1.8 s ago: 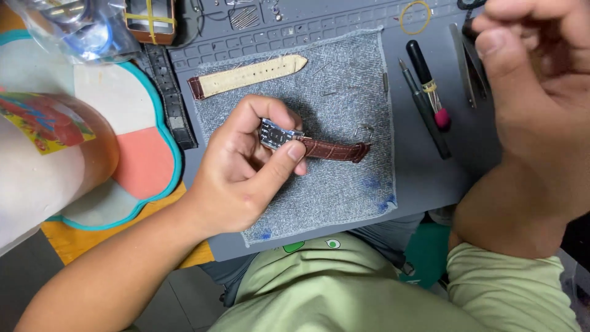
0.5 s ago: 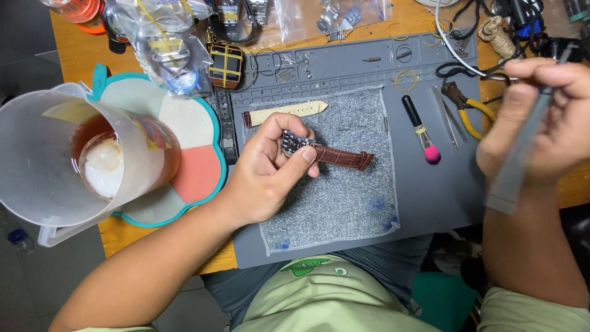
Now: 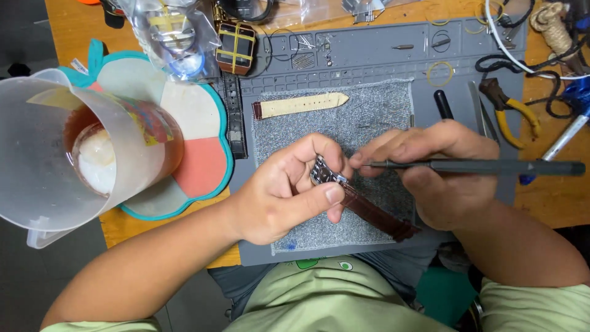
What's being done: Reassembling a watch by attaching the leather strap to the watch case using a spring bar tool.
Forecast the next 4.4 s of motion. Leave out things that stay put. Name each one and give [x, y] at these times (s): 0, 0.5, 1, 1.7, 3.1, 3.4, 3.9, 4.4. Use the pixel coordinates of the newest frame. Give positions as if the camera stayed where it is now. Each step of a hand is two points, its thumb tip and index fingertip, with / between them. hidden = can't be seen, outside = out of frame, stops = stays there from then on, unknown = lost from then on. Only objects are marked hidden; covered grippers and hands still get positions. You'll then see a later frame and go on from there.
rectangular watch with brown strap half: [329, 176] [326, 174] [325, 173] [323, 171] [321, 166] [317, 158] [316, 162] [312, 161]
dark gray spring bar tool: [475, 167] [460, 205] [451, 216] [441, 222] [435, 226] [433, 214] [427, 222] [423, 224]
left hand: [337, 192]/[335, 173] [333, 190]/[333, 174] [333, 190]/[332, 173] [331, 186]/[331, 169] [329, 180]/[328, 169] [328, 170]/[326, 158] [326, 170]/[326, 166] [325, 169]/[319, 168]
right hand: [409, 170]/[402, 158] [383, 198]/[380, 181] [381, 205]/[377, 188] [383, 216]/[375, 195] [376, 221]/[370, 193] [388, 209]/[365, 185] [378, 213]/[366, 191] [372, 214]/[360, 190]

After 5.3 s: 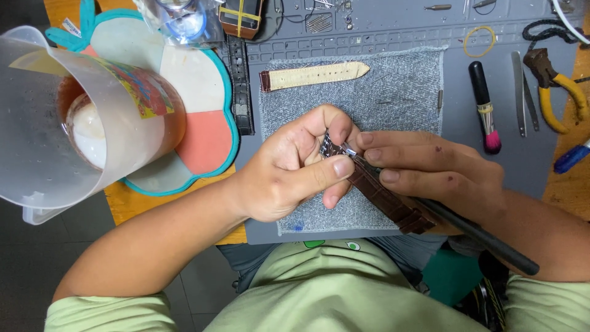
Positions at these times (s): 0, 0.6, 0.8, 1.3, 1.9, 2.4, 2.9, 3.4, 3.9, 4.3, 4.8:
rectangular watch with brown strap half: [334, 148] [333, 149] [333, 144] [333, 136] [331, 127] [336, 126] [335, 129] [337, 131] [341, 134] [350, 139] [358, 144]
dark gray spring bar tool: [454, 219] [449, 220] [447, 216] [466, 205] [434, 173] [429, 163] [426, 169] [414, 164] [428, 161] [463, 146] [490, 151]
left hand: [349, 162]/[337, 150] [346, 162]/[336, 152] [345, 159]/[336, 143] [343, 152]/[335, 137] [348, 135]/[341, 121] [352, 134]/[349, 121] [348, 139]/[346, 126] [351, 139]/[348, 126] [350, 143]/[353, 128] [364, 156]/[368, 120] [369, 161]/[375, 124]
right hand: [390, 200]/[386, 178] [389, 204]/[383, 179] [393, 200]/[383, 173] [390, 181]/[392, 161] [361, 143]/[367, 128] [364, 134]/[363, 131] [358, 139]/[360, 126] [361, 138]/[359, 140] [362, 138]/[360, 143] [375, 132]/[377, 140] [384, 139]/[380, 142]

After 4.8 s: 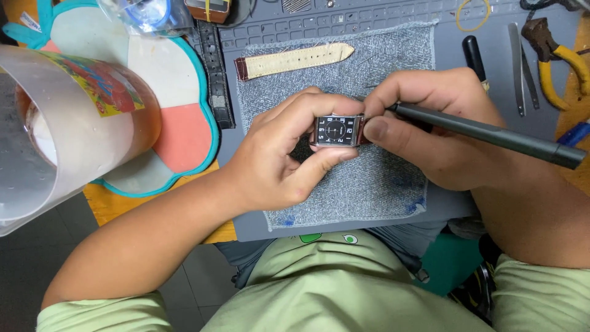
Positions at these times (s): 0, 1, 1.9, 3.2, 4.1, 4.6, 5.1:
rectangular watch with brown strap half: [338, 131] [263, 74] [335, 200] [308, 167] stops
pointed brown leather strap with cream lining: [294, 60] [294, 60] [283, 65] [294, 67] [315, 94] [310, 141] [319, 157]
dark gray spring bar tool: [484, 133] [532, 117] hidden hidden hidden hidden [463, 50]
left hand: [351, 149]/[356, 109] [292, 83]/[282, 67] [353, 206]/[354, 197] [273, 59]/[297, 43] [288, 80]/[335, 75] [319, 91]/[347, 106] [337, 111]/[354, 134]
right hand: [368, 125]/[365, 128] [502, 57]/[489, 10] [341, 60]/[336, 38] [449, 44]/[412, 7] [421, 13]/[415, 11] [388, 92]/[399, 74] [371, 110]/[396, 87]

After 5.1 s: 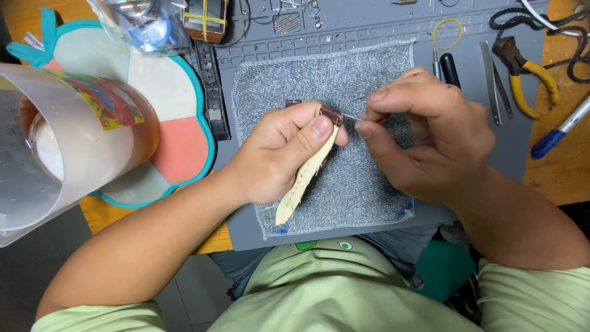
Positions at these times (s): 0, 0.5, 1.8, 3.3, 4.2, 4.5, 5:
rectangular watch with brown strap half: [292, 103] [292, 103] hidden [303, 154] [321, 131] [322, 123] [331, 129]
pointed brown leather strap with cream lining: [312, 166] [315, 165] [430, 161] [407, 128] [425, 119] [407, 116] [366, 134]
left hand: [327, 123]/[344, 144] [331, 126]/[343, 138] [311, 154]/[328, 146] [317, 169]/[278, 167] [316, 117]/[314, 121] [311, 118]/[324, 96] [311, 130]/[325, 104]
right hand: [358, 122]/[379, 101] [359, 125]/[379, 102] [463, 172]/[447, 129] [360, 148]/[372, 117] [395, 117]/[384, 104] [390, 125]/[390, 100] [365, 146]/[374, 125]

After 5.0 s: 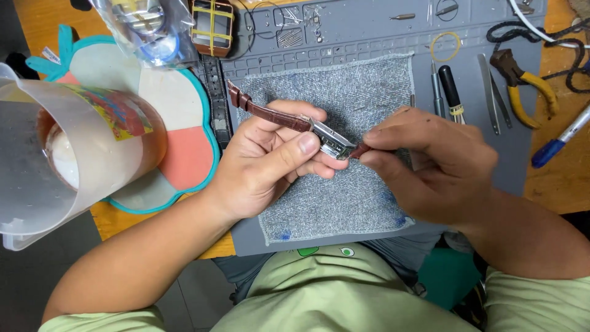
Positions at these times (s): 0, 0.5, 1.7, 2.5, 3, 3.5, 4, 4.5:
rectangular watch with brown strap half: [330, 141] [331, 145] [329, 140] [332, 132] [327, 132] [331, 147] [325, 159] [326, 163]
pointed brown leather strap with cream lining: [363, 148] [365, 151] [373, 148] [377, 142] [363, 140] [369, 150] [367, 159] [367, 164]
left hand: [311, 143]/[325, 117] [315, 151]/[328, 125] [312, 143]/[307, 128] [323, 153]/[347, 165] [346, 194]/[314, 213] [335, 157]/[343, 118] [331, 179]/[347, 130] [330, 179]/[350, 142]
right hand: [363, 158]/[371, 139] [364, 160]/[372, 148] [344, 167]/[361, 132] [349, 160]/[364, 122] [339, 152]/[344, 126] [344, 168]/[351, 134] [344, 182]/[356, 138] [348, 187]/[358, 151]

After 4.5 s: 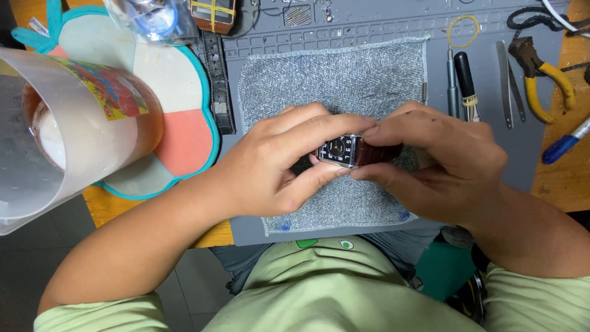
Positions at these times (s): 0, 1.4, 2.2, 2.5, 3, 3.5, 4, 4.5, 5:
rectangular watch with brown strap half: [338, 149] [319, 156] [320, 159] [316, 156] [311, 149] [313, 155] [321, 162] stops
pointed brown leather strap with cream lining: [383, 152] [364, 158] [383, 128] [383, 121] [377, 106] [378, 119] [378, 102] [382, 102] [360, 158]
dark gray spring bar tool: [453, 95] [453, 95] [453, 95] [458, 85] hidden [573, 115] [420, 199] [396, 207] [442, 189]
left hand: [343, 167]/[366, 128] [346, 162]/[339, 159] [347, 166]/[338, 165] [344, 161]/[335, 160] [340, 154]/[332, 151] [342, 161]/[335, 158] [349, 169]/[344, 162] [348, 169]/[350, 158] [348, 172]/[347, 166]
right hand: [360, 177]/[374, 137] [354, 177]/[352, 146] [444, 84]/[469, 69] [459, 83]/[465, 60] [521, 37]/[546, 24] outside/[589, 14] [389, 174]/[380, 156] [369, 182]/[365, 176] [417, 182]/[411, 152]

